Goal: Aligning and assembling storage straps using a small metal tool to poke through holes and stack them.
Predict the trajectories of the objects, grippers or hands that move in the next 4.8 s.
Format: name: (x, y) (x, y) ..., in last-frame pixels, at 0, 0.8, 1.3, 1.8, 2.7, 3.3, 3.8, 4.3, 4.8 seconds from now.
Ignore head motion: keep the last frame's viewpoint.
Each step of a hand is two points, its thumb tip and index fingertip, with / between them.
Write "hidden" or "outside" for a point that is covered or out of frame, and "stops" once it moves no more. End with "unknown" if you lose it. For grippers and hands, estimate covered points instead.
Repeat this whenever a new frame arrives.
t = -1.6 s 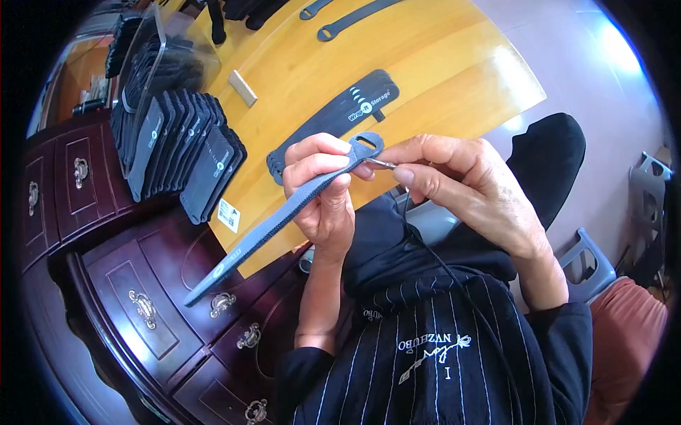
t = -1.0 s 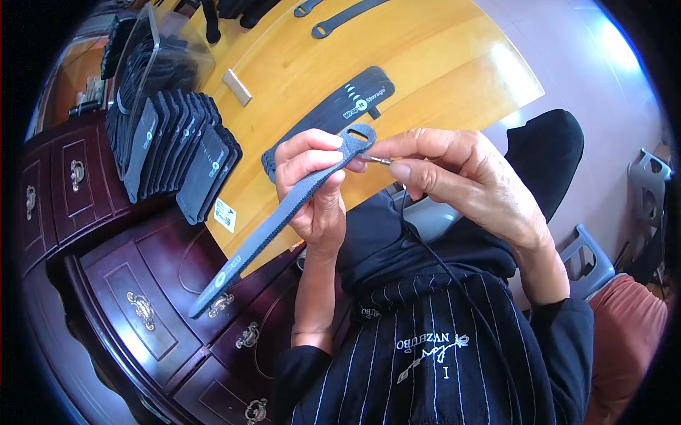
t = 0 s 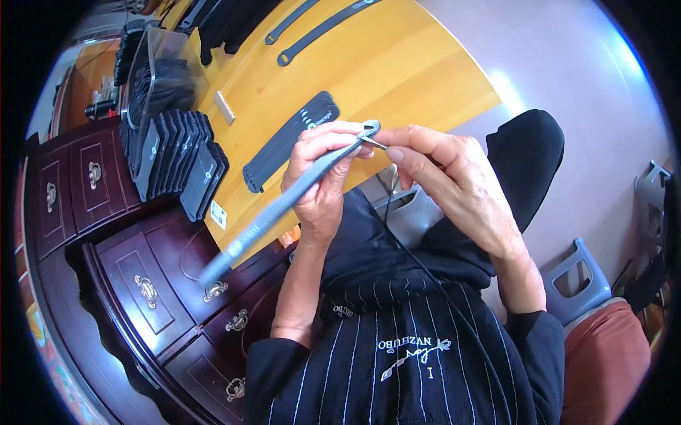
small metal poking tool: (378, 145) (406, 136) (411, 142) (393, 160) (349, 170) (359, 169) (348, 182) (326, 165) (335, 139)
gray storage strap with logo: (285, 202) (327, 196) (377, 220) (385, 241) (345, 264) (235, 181) (251, 172) (227, 156) (243, 154)
left hand: (353, 149)/(342, 135) (385, 144)/(386, 131) (387, 145)/(398, 137) (370, 174)/(384, 163) (333, 195)/(332, 192) (332, 185)/(327, 167) (345, 193)/(353, 192) (276, 185)/(295, 201) (300, 208)/(313, 231)
right hand: (397, 151)/(379, 139) (427, 139)/(409, 140) (425, 141)/(422, 140) (408, 176)/(419, 167) (355, 177)/(355, 157) (370, 187)/(373, 171) (372, 197)/(365, 173) (313, 197)/(309, 155) (301, 176)/(315, 169)

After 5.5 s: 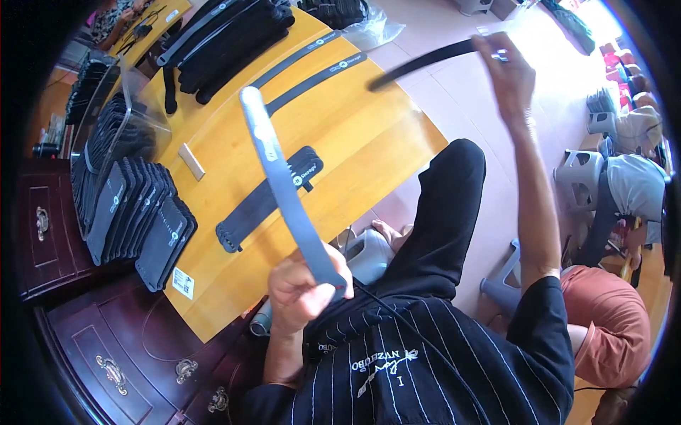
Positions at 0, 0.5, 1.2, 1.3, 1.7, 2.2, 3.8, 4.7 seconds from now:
small metal poking tool: (496, 52) (479, 51) (309, 110) (312, 108) (334, 210) (319, 218) (329, 212) (343, 214)
gray storage strap with logo: (284, 191) (230, 220) (216, 244) (224, 253) (228, 253) (246, 245) (264, 269) (309, 291)
gray storage strap with logo: (426, 60) (402, 71) (361, 93) (360, 95) (341, 120) stops
left hand: (330, 286)/(333, 294) (297, 289)/(281, 285) (288, 265)/(264, 235) (284, 262)/(257, 223) (279, 231)/(272, 213) (295, 217)/(295, 206) (308, 219)/(307, 210) (323, 226)/(326, 214)
right hand: (474, 43)/(483, 44) (455, 42)/(468, 36) (301, 122)/(321, 115) (303, 129)/(326, 111) (345, 217)/(352, 211) (334, 224)/(333, 215) (341, 210)/(335, 213) (355, 211)/(359, 209)

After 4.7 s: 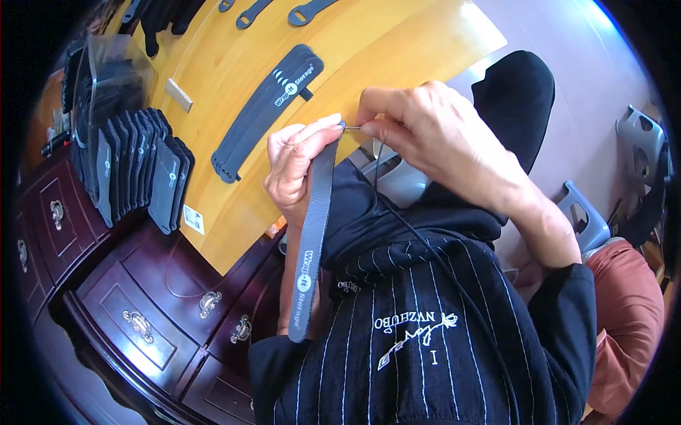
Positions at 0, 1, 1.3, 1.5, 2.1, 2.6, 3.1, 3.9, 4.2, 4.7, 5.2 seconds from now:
small metal poking tool: (356, 127) (357, 133) (356, 138) (360, 141) (360, 145) (346, 144) (327, 162) (305, 142) (293, 143) (310, 159) (318, 192)
gray storage strap with logo: (314, 228) (247, 180) (273, 222) (286, 226) (289, 227) (282, 230) (229, 208) (206, 155) (192, 154) (246, 246) (308, 292)
left hand: (333, 142)/(335, 128) (336, 142)/(334, 132) (342, 146)/(341, 135) (346, 149)/(345, 139) (343, 151)/(344, 141) (338, 153)/(334, 145) (314, 167)/(311, 155) (304, 138)/(310, 144) (291, 147)/(293, 138) (319, 164)/(294, 147) (327, 195)/(314, 199)
right hand: (373, 124)/(380, 120) (375, 123)/(376, 129) (382, 130)/(389, 122) (385, 125)/(388, 118) (378, 139)/(376, 145) (351, 143)/(361, 137) (331, 164)/(320, 161) (326, 151)/(330, 137) (312, 148)/(310, 134) (324, 160)/(336, 149) (329, 201)/(338, 181)

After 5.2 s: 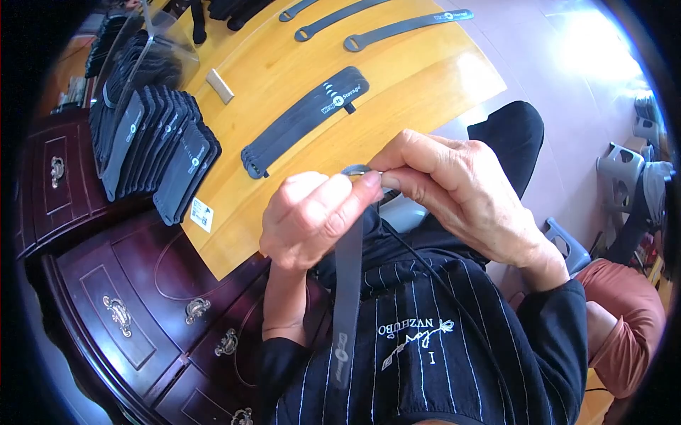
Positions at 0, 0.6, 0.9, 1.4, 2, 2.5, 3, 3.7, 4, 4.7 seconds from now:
small metal poking tool: (377, 174) (382, 190) (400, 169) (399, 175) (401, 155) (402, 134) (389, 130) (389, 114) (384, 116) (373, 116)
gray storage strap with logo: (348, 271) (358, 287) (356, 274) (371, 273) (320, 282) (279, 114) (313, 78) (307, 84) (286, 110) (257, 87)
left hand: (372, 186)/(374, 179) (375, 213)/(389, 205) (377, 186)/(390, 164) (384, 191)/(396, 184) (395, 180)/(391, 158) (386, 130)/(376, 137) (376, 128)/(369, 138) (374, 113)/(377, 123) (375, 120)/(370, 130) (363, 111)/(363, 130)
right hand: (387, 181)/(393, 169) (395, 195)/(392, 177) (415, 178)/(413, 168) (415, 182)/(413, 174) (414, 161)/(394, 151) (425, 153)/(423, 141) (412, 146)/(402, 131) (406, 135)/(398, 114) (407, 140)/(397, 120) (387, 131)/(381, 117)

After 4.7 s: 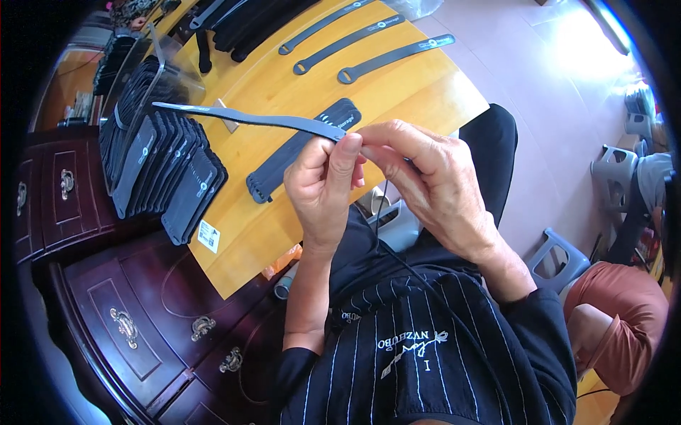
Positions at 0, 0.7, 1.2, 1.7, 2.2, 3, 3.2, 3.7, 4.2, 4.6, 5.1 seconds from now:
small metal poking tool: (362, 144) (346, 145) (470, 91) (540, 94) (563, 97) (391, 99) (393, 100) (392, 205) (421, 149) (419, 111) (402, 107)
gray storage strap with logo: (261, 120) (218, 143) (328, 82) (534, 203) (442, 223) (377, 244) (383, 259) (364, 229) (335, 197) (323, 177) (309, 168)
gray storage strap with logo: hidden hidden hidden (592, 129) (532, 83) (450, 91) (446, 83) (425, 86) stops
left hand: (354, 140)/(355, 156) (311, 161)/(320, 199) (404, 135)/(398, 177) (491, 256)/(462, 260) (427, 285)/(407, 284) (356, 280)/(358, 275) (359, 284)/(363, 278) (325, 258)/(329, 247) (284, 231)/(279, 221) (273, 218)/(270, 211) (267, 204)/(258, 201)
right hand: (373, 157)/(369, 145) (357, 163)/(347, 136) (442, 116)/(423, 111) (616, 101)/(616, 108) (546, 79)/(549, 85) (393, 107)/(405, 96) (388, 107)/(402, 95) (382, 230)/(380, 211) (402, 162)/(401, 159) (396, 129)/(404, 127) (379, 118)/(389, 121)

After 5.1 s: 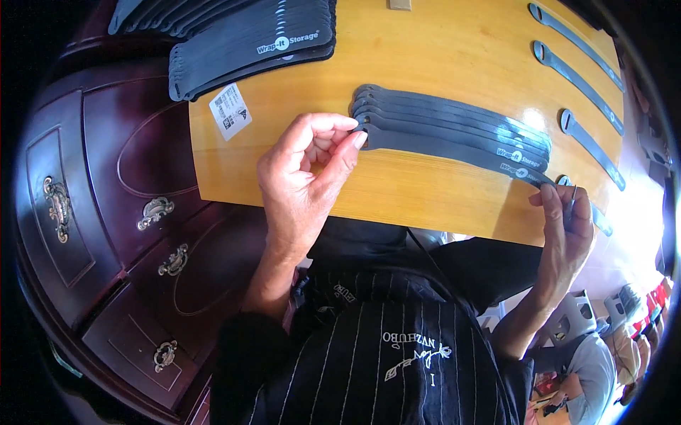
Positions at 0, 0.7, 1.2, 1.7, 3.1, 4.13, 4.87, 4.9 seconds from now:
small metal poking tool: (570, 207) (569, 202) (555, 203) (546, 191) (557, 186) (585, 213) (547, 229) (547, 228)
gray storage strap with logo: (593, 210) (593, 210) (593, 210) (593, 210) (593, 210) (588, 214) (484, 202) (479, 201)
left hand: (360, 137)/(352, 123) (363, 129)/(353, 119) (346, 132)/(339, 121) (346, 129)/(336, 122) (359, 131)/(348, 123) (393, 140)/(398, 136) (406, 187)/(408, 179) (388, 182)/(389, 173)
right hand: (548, 186)/(547, 193) (548, 183)/(549, 191) (536, 185)/(540, 193) (533, 181)/(543, 187) (540, 170)/(547, 174) (571, 205)/(577, 198) (525, 224)/(533, 216) (528, 223)/(537, 214)

